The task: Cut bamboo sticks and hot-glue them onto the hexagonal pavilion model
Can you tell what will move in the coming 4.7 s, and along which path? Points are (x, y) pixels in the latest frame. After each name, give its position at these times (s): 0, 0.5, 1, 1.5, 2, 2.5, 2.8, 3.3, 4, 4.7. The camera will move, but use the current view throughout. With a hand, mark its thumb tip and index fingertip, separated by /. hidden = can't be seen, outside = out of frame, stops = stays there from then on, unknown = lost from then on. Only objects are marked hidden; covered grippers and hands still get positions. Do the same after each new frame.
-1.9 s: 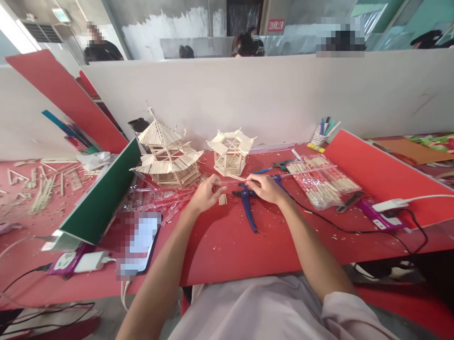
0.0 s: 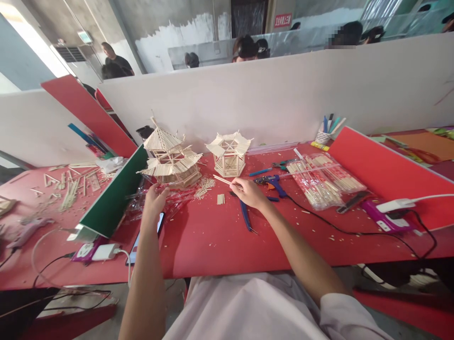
long bamboo stick: (229, 183) (229, 184) (229, 181) (226, 191) (218, 188) (218, 188) (226, 178) (239, 170) (234, 175) (232, 176)
long bamboo stick: (228, 184) (229, 185) (228, 182) (224, 191) (214, 189) (211, 189) (204, 206) stops
left hand: (168, 187)/(163, 182) (167, 191)/(164, 188) (206, 191)/(205, 193) (223, 177)/(221, 175) (212, 174)/(208, 170) (207, 173)/(204, 165) (210, 183)/(210, 176) (213, 189)/(218, 185) (199, 192)/(206, 179) (179, 210)/(182, 207)
right hand: (230, 185)/(232, 190) (231, 186)/(233, 190) (234, 186)/(230, 187) (224, 192)/(227, 186) (221, 200)/(222, 197) (222, 201)/(225, 200) (227, 191)/(233, 191) (227, 189)/(231, 192) stops

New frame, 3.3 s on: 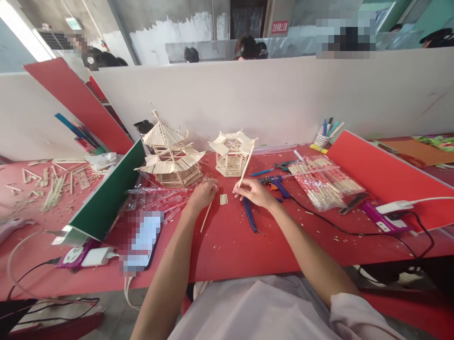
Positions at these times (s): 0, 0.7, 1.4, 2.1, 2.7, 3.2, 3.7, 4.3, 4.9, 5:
long bamboo stick: (245, 169) (240, 174) (237, 175) (235, 176) (233, 175) (233, 176) (233, 175) (238, 164) stops
left hand: (215, 189)/(220, 185) (200, 191)/(208, 178) (179, 211)/(182, 207) (176, 195)/(177, 188) (182, 204)/(182, 201) (178, 199)/(181, 197) (184, 201)/(184, 197) (223, 194)/(227, 188) (226, 200)/(228, 193) (228, 204)/(229, 193)

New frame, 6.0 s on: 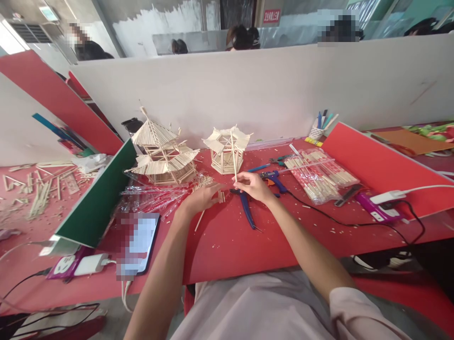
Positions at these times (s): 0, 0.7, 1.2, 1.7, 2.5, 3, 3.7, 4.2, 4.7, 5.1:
long bamboo stick: (234, 158) (238, 157) (239, 158) (250, 161) (247, 170) (246, 171) (243, 173) (242, 172) (226, 163) (227, 162)
short bamboo piece: (219, 195) (230, 184) (231, 183) (225, 183) (226, 188) (227, 187) (227, 187) (227, 187) (220, 183) (220, 182)
left hand: (220, 198)/(227, 188) (232, 191)/(238, 178) (231, 192)/(239, 180) (231, 186)/(231, 175) (231, 188)/(231, 191) (230, 188)/(234, 188) (227, 189)/(232, 190) (227, 189)/(231, 189) (224, 182)/(222, 185) (223, 183)/(221, 185)
right hand: (233, 185)/(233, 182) (229, 186)/(230, 182) (230, 187)/(231, 185) (231, 183)/(232, 183) (232, 181)/(233, 181) (229, 183)/(231, 183) (228, 184)/(230, 185) (229, 184)/(229, 184) (269, 180)/(269, 174) (276, 181)/(275, 173)

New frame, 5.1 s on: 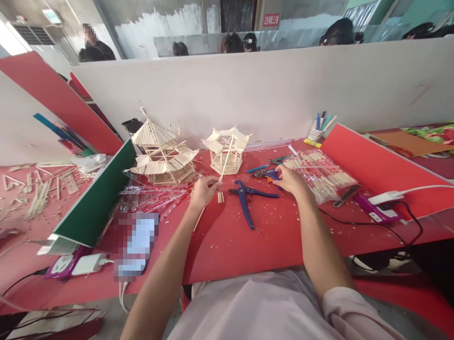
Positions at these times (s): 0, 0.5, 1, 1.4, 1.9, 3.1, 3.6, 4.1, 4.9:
long bamboo stick: (226, 162) (226, 164) (227, 164) (227, 164) (226, 162) (238, 169) (239, 169) (239, 168) (226, 163)
short bamboo piece: (219, 182) (219, 182) (220, 183) (221, 182) (223, 184) (229, 188) (229, 187) (229, 187) (219, 184)
left hand: (222, 183)/(220, 185) (222, 183)/(221, 185) (222, 183)/(221, 185) (224, 183)/(222, 186) (229, 184)/(224, 187) (236, 191)/(233, 192) (235, 191)/(233, 192) (234, 189)/(233, 191) (224, 184)/(220, 187)
right hand: (274, 182)/(274, 174) (276, 180)/(279, 182) (279, 182)/(284, 187) (278, 180)/(279, 179) (244, 176)/(244, 178) (228, 185)/(231, 188) (228, 184)/(230, 186) (227, 185)/(230, 187) (237, 204)/(255, 188)

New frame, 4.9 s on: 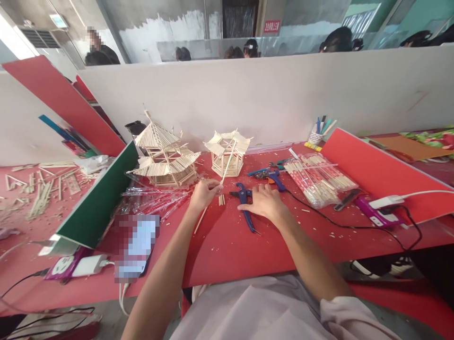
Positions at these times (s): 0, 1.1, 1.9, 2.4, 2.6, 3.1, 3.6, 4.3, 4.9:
blue-handled cutting pliers: (246, 199) (244, 189) (244, 190) (242, 189) (241, 189) (238, 191) (237, 191) (234, 192) (233, 192)
right hand: (238, 206)/(256, 191) (247, 189)/(242, 188) (249, 191)/(242, 188) (247, 190)/(240, 188) (246, 190)/(240, 187) (244, 192)/(237, 187) (242, 191)/(237, 192) (236, 192)/(236, 201) (235, 192)/(239, 203)

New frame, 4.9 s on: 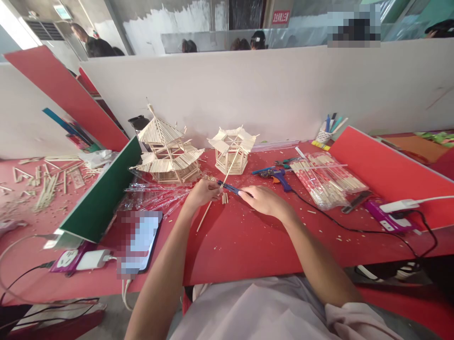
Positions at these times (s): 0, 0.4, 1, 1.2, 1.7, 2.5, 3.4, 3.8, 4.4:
left hand: (226, 190)/(221, 193) (223, 191)/(221, 193) (222, 192)/(222, 193) (223, 191)/(222, 193) (217, 192)/(213, 198) (226, 194)/(232, 181) (222, 196)/(228, 184) stops

